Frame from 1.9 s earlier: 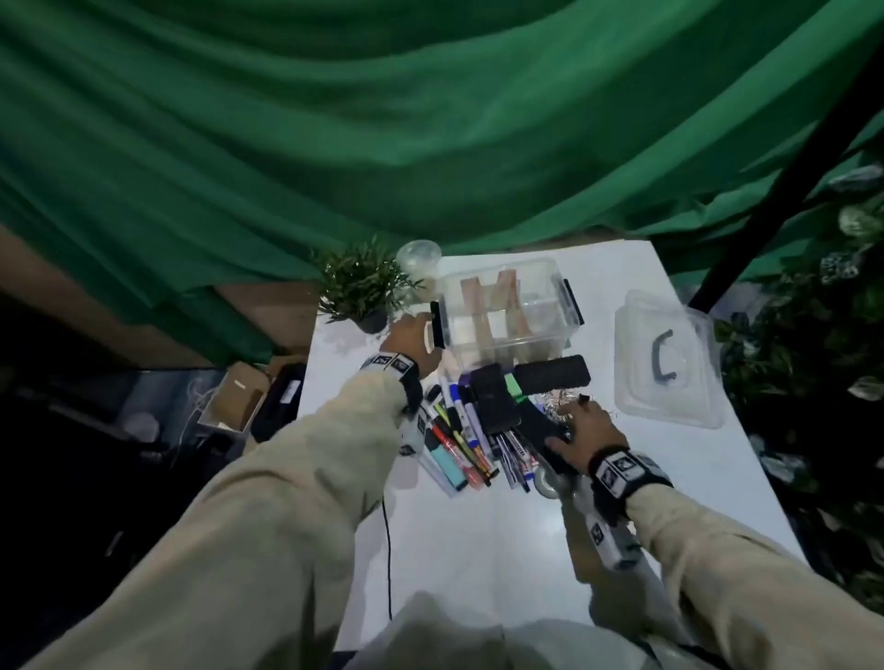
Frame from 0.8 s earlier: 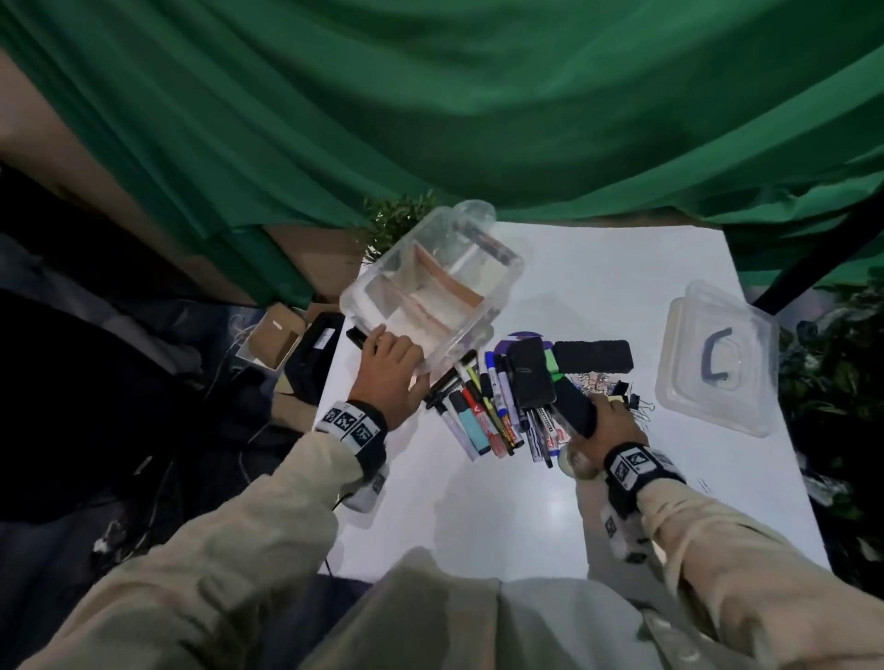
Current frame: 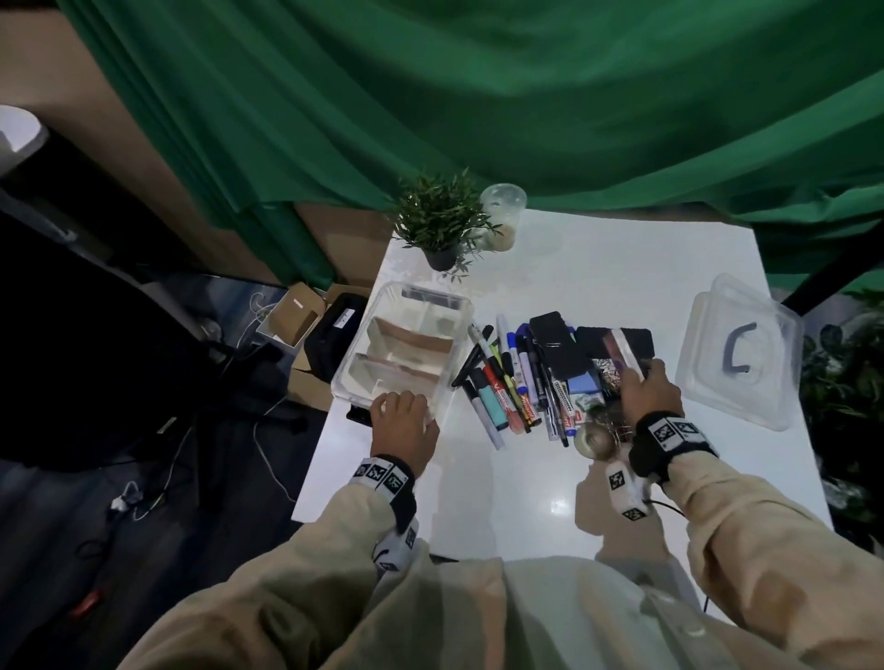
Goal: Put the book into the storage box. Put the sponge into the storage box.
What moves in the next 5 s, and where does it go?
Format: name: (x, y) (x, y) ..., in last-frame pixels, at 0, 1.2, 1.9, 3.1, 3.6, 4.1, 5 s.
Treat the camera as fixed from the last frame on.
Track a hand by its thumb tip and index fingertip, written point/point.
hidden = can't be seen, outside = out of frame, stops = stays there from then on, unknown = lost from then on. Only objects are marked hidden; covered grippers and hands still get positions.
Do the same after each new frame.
small book with purple and orange cover: (624, 355) (408, 357) (415, 365) (424, 367) (425, 369) (421, 368) (415, 367)
yellow sponge with black backing: (558, 345) (558, 345) (558, 345) (545, 333) (553, 338) (553, 351) (610, 357)
left hand: (430, 423)/(423, 421) (408, 348)/(410, 342) (404, 354)/(410, 357) (436, 362)/(431, 367) (428, 360)/(438, 358) (472, 321)/(464, 320) (541, 358)/(550, 365)
right hand: (630, 372)/(639, 371) (445, 364)/(467, 337) (445, 363)/(466, 348) (548, 359)/(569, 340) (547, 366)/(575, 350) (557, 373)/(579, 350) (607, 381)/(634, 353)

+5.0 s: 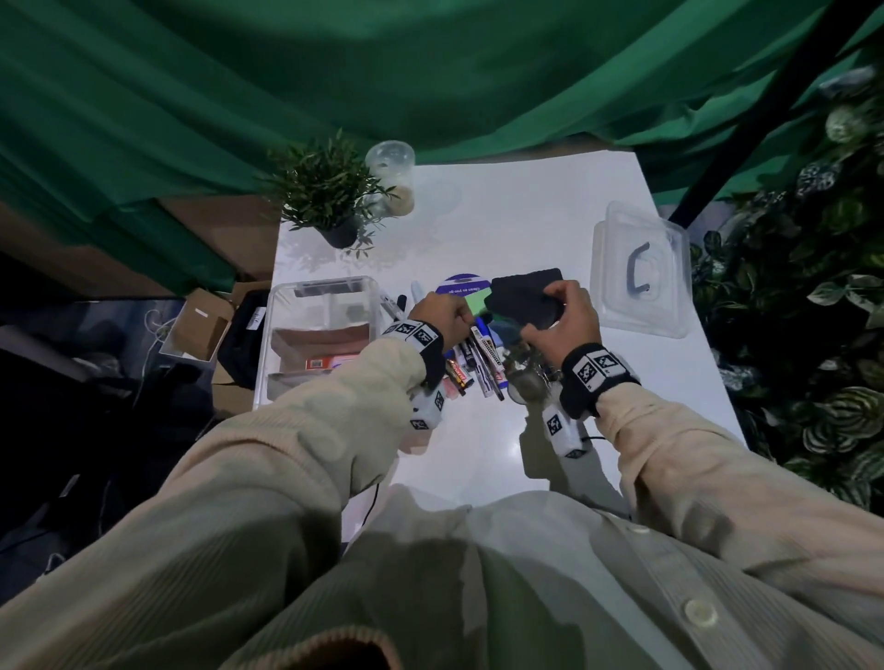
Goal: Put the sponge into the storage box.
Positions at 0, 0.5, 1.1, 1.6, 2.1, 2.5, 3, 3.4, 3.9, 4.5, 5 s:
yellow sponge with black backing: (522, 305) (479, 287) (320, 339) (340, 356) (355, 354) (357, 352) (336, 356) (336, 356) hidden hidden hidden
blue sponge with black backing: (530, 279) (530, 279) (530, 279) (520, 287) (502, 288) (503, 248) (384, 327) (323, 333) (336, 353) (351, 351) (329, 349)
left hand: (459, 320)/(469, 325) (458, 300)/(453, 261) (286, 338)/(291, 323) (321, 348)/(323, 337) (345, 352)/(344, 361) (351, 352)/(348, 358) (349, 305)/(354, 285) (290, 318)/(289, 315) (312, 338)/(311, 339) (335, 344)/(336, 344) (437, 384)/(436, 387)
right hand: (524, 329)/(545, 295) (510, 272)/(507, 287) (384, 317)/(393, 291) (542, 306)/(540, 283) (506, 302)/(504, 283) (495, 257)/(515, 242) (367, 298)/(387, 309) (362, 325)/(366, 307) (363, 336)/(367, 332) (373, 336)/(379, 310) (514, 377)/(521, 377)

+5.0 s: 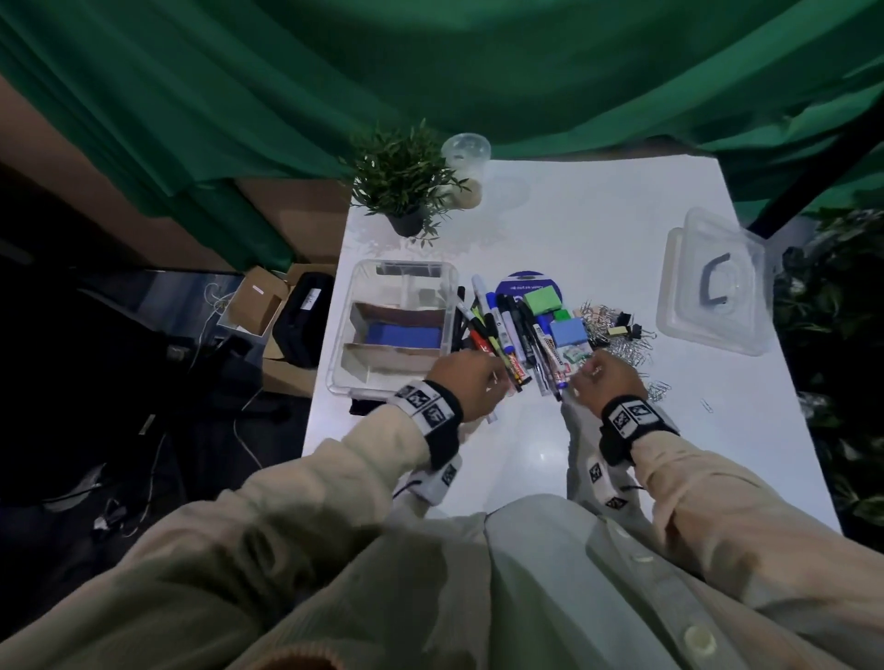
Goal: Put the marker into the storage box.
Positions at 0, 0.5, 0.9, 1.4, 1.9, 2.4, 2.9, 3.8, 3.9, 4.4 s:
bunch of white markers, one with a blue cap: (499, 322) (499, 322) (495, 310) (494, 307) (485, 310) (471, 304) (485, 291) (491, 272) (486, 258) (431, 229)
bunch of white markers with black caps: (537, 341) (537, 341) (536, 330) (576, 313) (541, 304) (513, 321) (529, 312) (559, 297) (556, 295) (504, 326)
left hand: (505, 377)/(502, 379) (504, 389)/(475, 349) (511, 333)/(495, 325) (516, 319)/(480, 321) (470, 314)/(472, 331) (489, 295)/(470, 317) (494, 306)/(473, 294) (508, 287)/(498, 279) (508, 274)/(497, 270) (442, 215)/(444, 238)
right hand: (577, 379)/(584, 379) (549, 345)/(554, 338) (549, 354)/(550, 335) (569, 338)/(576, 345) (544, 313)/(554, 312) (504, 343)/(528, 329) (521, 316)/(533, 334) (548, 303)/(545, 319) (536, 308)/(539, 320) (506, 350)/(518, 346)

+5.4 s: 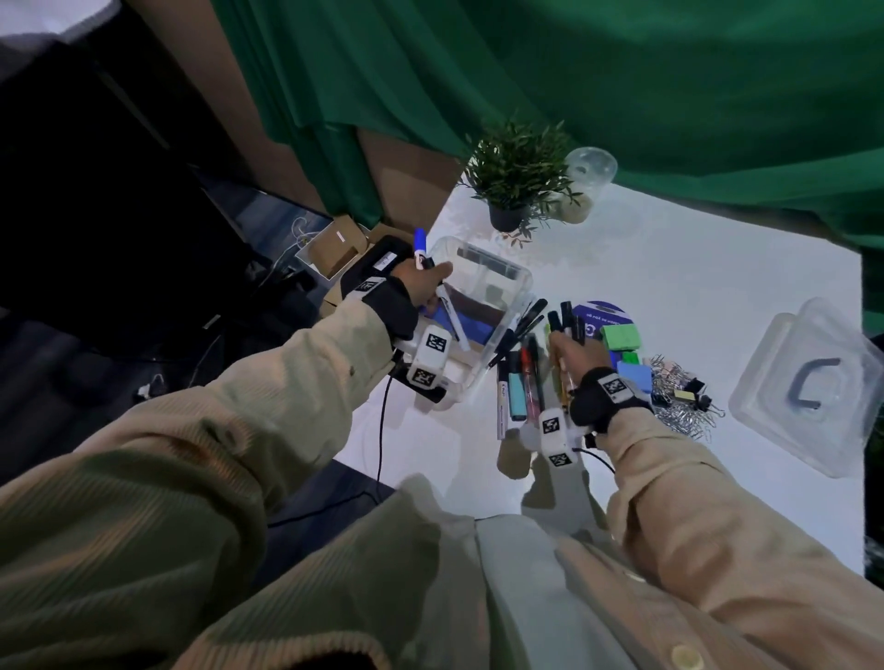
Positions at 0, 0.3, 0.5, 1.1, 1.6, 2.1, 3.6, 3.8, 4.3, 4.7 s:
bunch of white markers, one with a blue cap: (431, 278) (420, 312) (422, 311) (446, 355) (440, 370) (447, 355) stops
bunch of white markers with black caps: (564, 329) (509, 289) (494, 296) (510, 301) (519, 261) (465, 279) (426, 361) stops
left hand: (449, 264)/(439, 286) (443, 315)/(430, 333) (427, 289)/(416, 321) (428, 354)/(435, 342) (453, 347)/(462, 347) (441, 322)/(399, 307) (530, 392)/(523, 385) (525, 405)/(518, 395) (536, 367)/(514, 362) (553, 379)/(512, 358)
right hand: (549, 339)/(551, 345) (493, 304)/(494, 313) (478, 313)/(482, 321) (491, 321)/(496, 322) (494, 254)/(501, 255) (445, 290)/(449, 279) (603, 397)/(611, 393) (579, 398)/(598, 397) (572, 405)/(598, 388) (597, 389)/(617, 391)

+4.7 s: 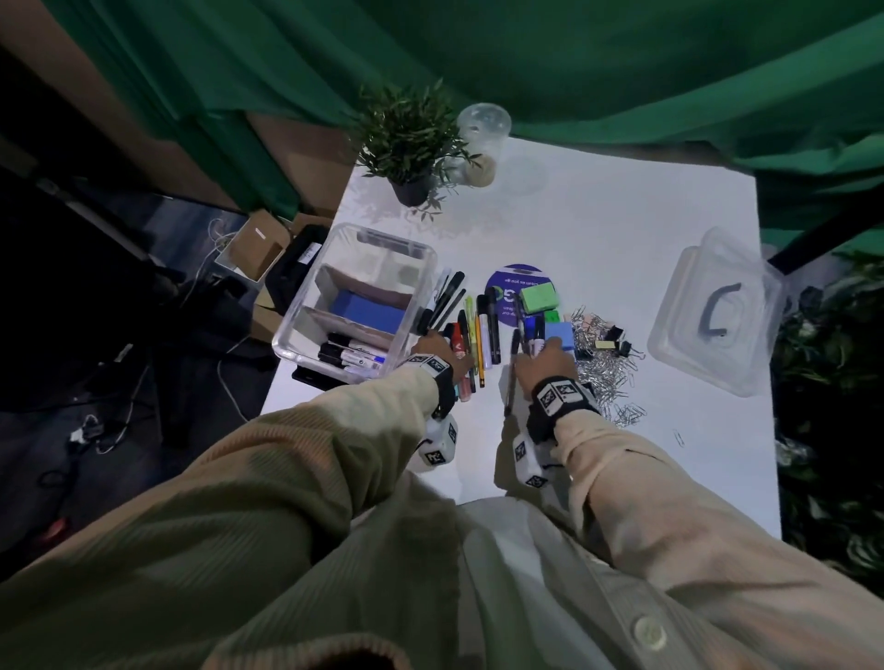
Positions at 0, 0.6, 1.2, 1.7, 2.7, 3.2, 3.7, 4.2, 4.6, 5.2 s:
red marker: (457, 345) (463, 338) (456, 301) (427, 278) (340, 351) (354, 356) (368, 362) hidden hidden hidden
bunch of dark and lilac markers: (488, 327) (495, 311) (489, 303) (477, 311) (353, 321) (337, 354) (368, 357) (361, 352) (355, 348) (346, 343)
left hand: (475, 354)/(434, 339) (469, 358)/(449, 349) (477, 314)/(463, 331) (443, 300)/(436, 299) (314, 327)/(319, 331) (286, 309)/(296, 299) (348, 360)/(339, 362) (368, 351)/(356, 357) (372, 365)/(378, 370) (473, 358)/(469, 353)
right hand: (520, 356)/(540, 354) (481, 329)/(510, 326) (474, 328)/(509, 318) (465, 320)/(495, 326) (358, 341)/(368, 327) (352, 343)/(337, 327) (404, 320)/(424, 330) (400, 319)/(430, 331) (399, 318)/(430, 330) (521, 373)/(529, 371)

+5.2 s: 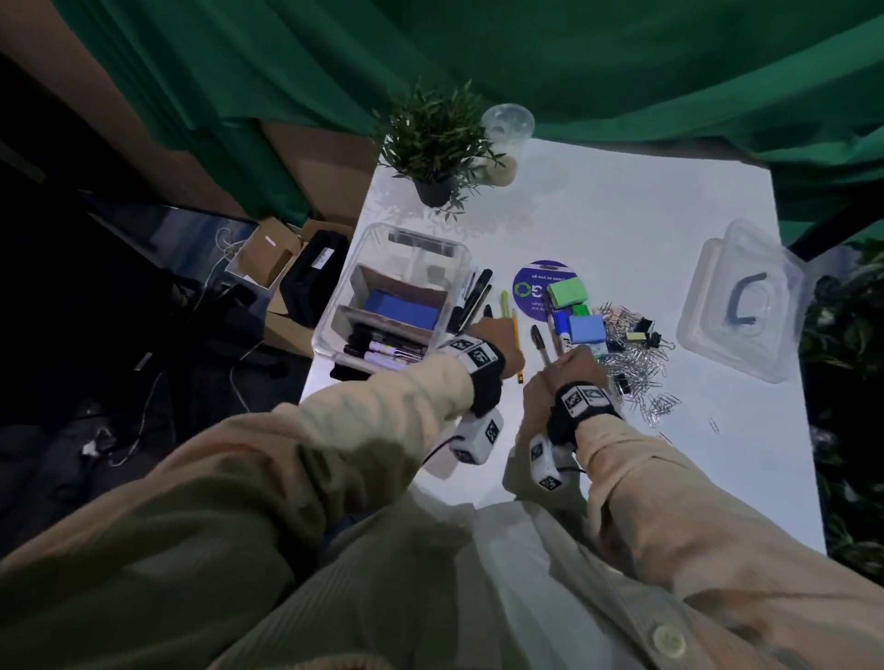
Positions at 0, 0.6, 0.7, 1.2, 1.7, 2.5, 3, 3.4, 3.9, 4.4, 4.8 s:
bunch of black markers with a teal highlighter: (472, 300) (472, 300) (476, 299) (488, 285) (496, 294) (428, 324) (397, 341) (388, 344) (401, 345) (401, 345) hidden
white marker with blue cap: (564, 333) (563, 332) (562, 330) (553, 329) (572, 316) (488, 279) (405, 309) (409, 320) (399, 361) (399, 361) hidden
left hand: (515, 351)/(508, 346) (476, 353)/(476, 332) (477, 358)/(471, 325) (501, 299)/(476, 290) (482, 315)/(475, 287) (411, 336)/(417, 318) (382, 346)/(405, 314) (366, 341)/(366, 335) (340, 293)/(330, 276) (378, 297)/(365, 287) (504, 292)/(507, 277)
right hand: (557, 366)/(565, 364) (565, 354)/(570, 349) (562, 345)/(569, 341) (555, 357)/(575, 327) (551, 332)/(568, 329) (499, 282)/(485, 292) (402, 305)/(415, 306) (417, 325)/(428, 320) (433, 330)/(430, 311) (562, 375)/(572, 369) (537, 369)/(549, 357)

